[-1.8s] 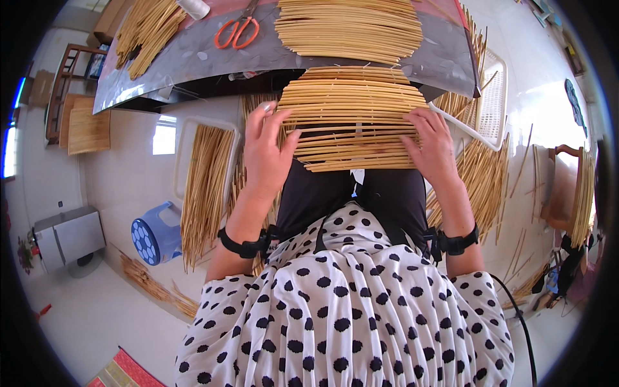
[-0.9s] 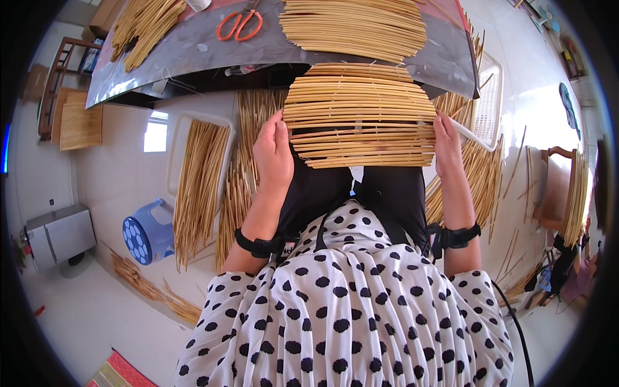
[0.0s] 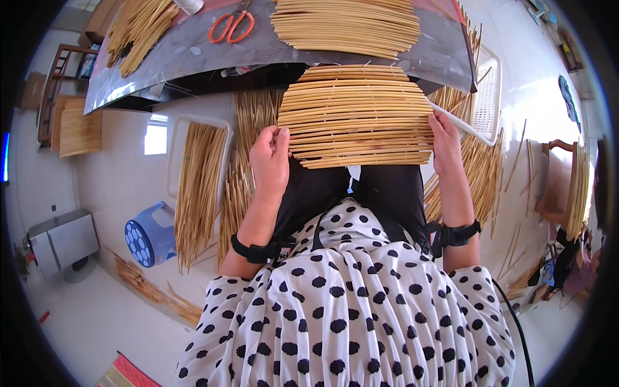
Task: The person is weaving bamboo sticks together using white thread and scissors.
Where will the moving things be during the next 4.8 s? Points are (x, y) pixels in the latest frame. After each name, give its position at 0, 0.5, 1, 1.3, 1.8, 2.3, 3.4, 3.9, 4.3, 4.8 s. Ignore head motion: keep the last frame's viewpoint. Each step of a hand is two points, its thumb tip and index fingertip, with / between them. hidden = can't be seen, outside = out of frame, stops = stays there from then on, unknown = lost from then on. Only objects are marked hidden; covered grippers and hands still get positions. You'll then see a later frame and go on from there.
left hand: (286, 129)/(289, 129) (289, 129)/(290, 134) (289, 132)/(290, 140) (288, 132)/(288, 139) (288, 134)/(287, 139) (269, 137)/(271, 136) (308, 179)/(308, 161) (300, 180)/(295, 167) (292, 176)/(287, 167) (290, 178)/(286, 172)
right hand: (430, 113)/(423, 109) (431, 112)/(423, 110) (430, 113)/(422, 108) (429, 113)/(421, 110) (428, 115)/(422, 110) (437, 127)/(432, 122) (417, 147)/(421, 131) (442, 149)/(442, 145) (369, 172)/(356, 150) (361, 155)/(347, 137)

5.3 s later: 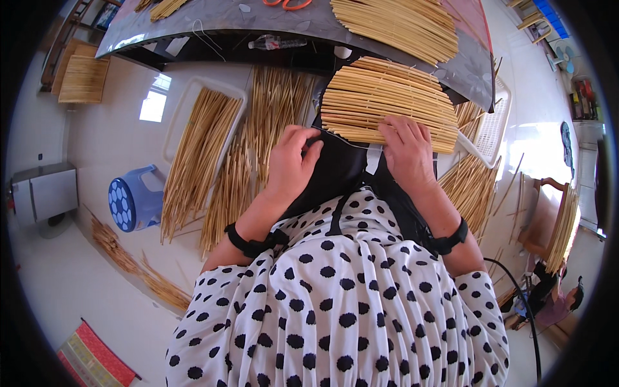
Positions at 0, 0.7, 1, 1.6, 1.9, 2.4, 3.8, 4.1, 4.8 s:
oval woven bamboo stick mat: (389, 104) (389, 111) (390, 112) (390, 112) (392, 112) (392, 114) stops
white thread with needle: (339, 138) (324, 114) (325, 115) (326, 116) (326, 118) (327, 120) (369, 121) (367, 118) (360, 111)
left hand: (318, 144)/(316, 134) (328, 117)/(325, 120) (326, 116)/(324, 116) (326, 119)/(324, 120) (326, 121)/(323, 121) (320, 126)/(319, 123) (355, 120)/(354, 119) (354, 120)/(355, 115) (353, 112)/(355, 109)
right hand: (388, 146)/(383, 127) (381, 166)/(380, 135) (378, 169)/(378, 136) (377, 169)/(379, 137) (390, 146)/(391, 129) (378, 136)/(377, 126) stops

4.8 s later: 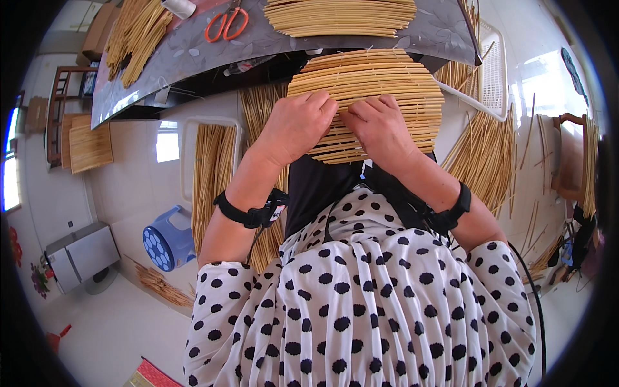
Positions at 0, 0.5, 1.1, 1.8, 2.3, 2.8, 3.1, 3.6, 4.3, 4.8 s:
white thread with needle: (327, 114) (319, 110) (312, 158) (312, 163) (297, 142) (293, 146) (309, 174) (314, 190) (208, 182) (324, 137)
left hand: (322, 116)/(322, 113) (308, 116)/(308, 110) (305, 165)/(301, 159) (306, 169)/(303, 164) (296, 146)/(292, 138) (281, 157)/(277, 153) (287, 194)/(285, 191) (288, 190)/(284, 184) (95, 250)/(96, 243) (305, 162)/(309, 150)
right hand: (355, 130)/(346, 118) (360, 130)/(350, 118) (376, 188)/(378, 180) (372, 152)/(370, 159) (375, 151)/(374, 156) (373, 172)/(372, 184) (356, 196)/(341, 182) (324, 194)/(318, 188) (369, 130)/(365, 120) (354, 125)/(350, 115)

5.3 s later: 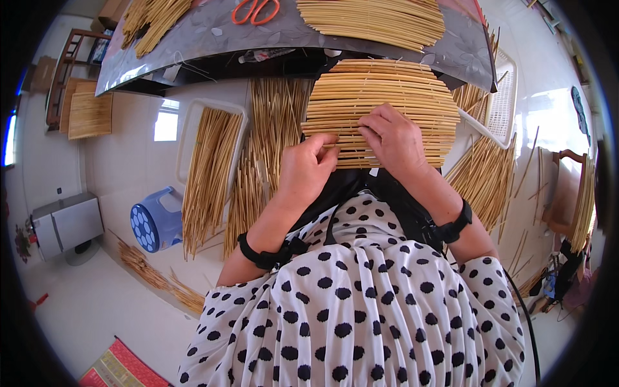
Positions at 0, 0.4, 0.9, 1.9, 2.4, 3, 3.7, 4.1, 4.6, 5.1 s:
white thread with needle: (344, 138) (348, 134) (273, 177) (331, 182) (341, 175) (352, 158) (341, 165) (345, 153) (346, 154) (353, 159)
left hand: (335, 149)/(334, 141) (338, 152)/(338, 145) (151, 146)/(155, 130) (311, 166)/(313, 169) (326, 173)/(327, 171) (348, 168)/(352, 158) (331, 164)/(330, 165) (328, 158)/(326, 162) (327, 156)/(328, 158) (341, 169)/(341, 167)
right hand: (365, 130)/(365, 125) (365, 135)/(364, 125) (371, 209)/(358, 204) (380, 193)/(368, 181) (375, 178)/(367, 168) (366, 167)/(362, 156) (366, 165)/(364, 159) (373, 153)/(370, 144) (376, 152)/(372, 145) (366, 149)/(357, 155)

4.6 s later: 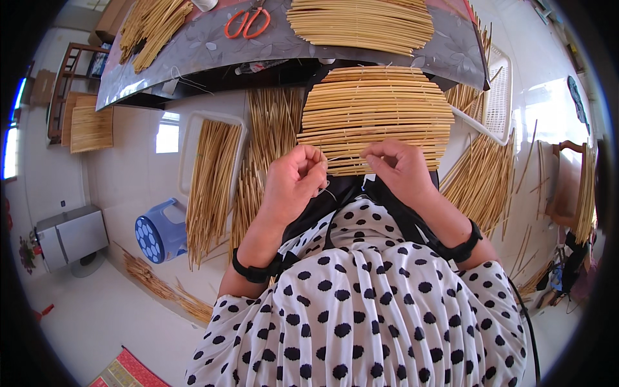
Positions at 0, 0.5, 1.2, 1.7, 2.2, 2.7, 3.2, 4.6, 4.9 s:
white thread with needle: (342, 162) (349, 166) (347, 169) (332, 179) (338, 180) (354, 169) (355, 164) (360, 167) (352, 158)
left hand: (324, 164)/(324, 167) (338, 176)/(337, 174) (336, 179)/(336, 176) (321, 178)/(325, 170) (323, 211)/(326, 199) (352, 175)/(353, 168) (348, 167)/(343, 148) (354, 182)/(360, 170) (349, 168)/(355, 151)
right hand: (372, 158)/(367, 151) (361, 156)/(353, 161) (358, 157)/(353, 161) (376, 150)/(374, 161) (357, 185)/(355, 192) (351, 180)/(351, 189) (364, 168)/(359, 159) (363, 153)/(362, 156) (356, 158)/(358, 157)

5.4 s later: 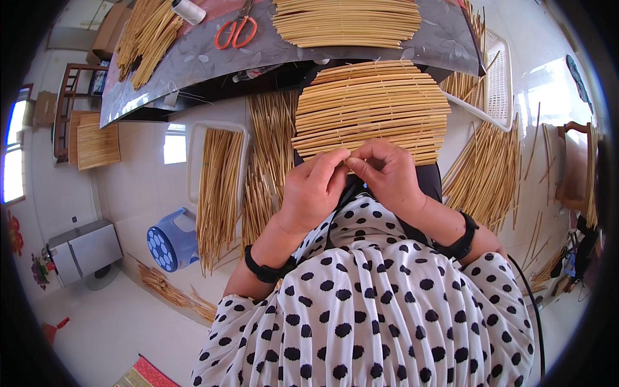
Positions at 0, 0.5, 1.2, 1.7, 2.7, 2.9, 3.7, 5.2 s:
white thread with needle: (347, 160) (344, 159) (346, 157) (355, 160) (335, 145) (347, 143) (344, 136) (337, 136)
left hand: (343, 166)/(344, 151) (333, 162)/(330, 150) (334, 154)/(337, 141) (341, 158)/(349, 152) (329, 142)/(330, 138) (337, 143)/(339, 134) (339, 142)/(339, 144) (332, 141)/(325, 142)
right hand: (349, 161)/(353, 161) (352, 161)/(351, 164) (351, 160)/(350, 169) (357, 159)/(358, 169) (362, 146)/(361, 129) (353, 149)/(354, 141) (350, 139)/(348, 134) (360, 127)/(358, 119)

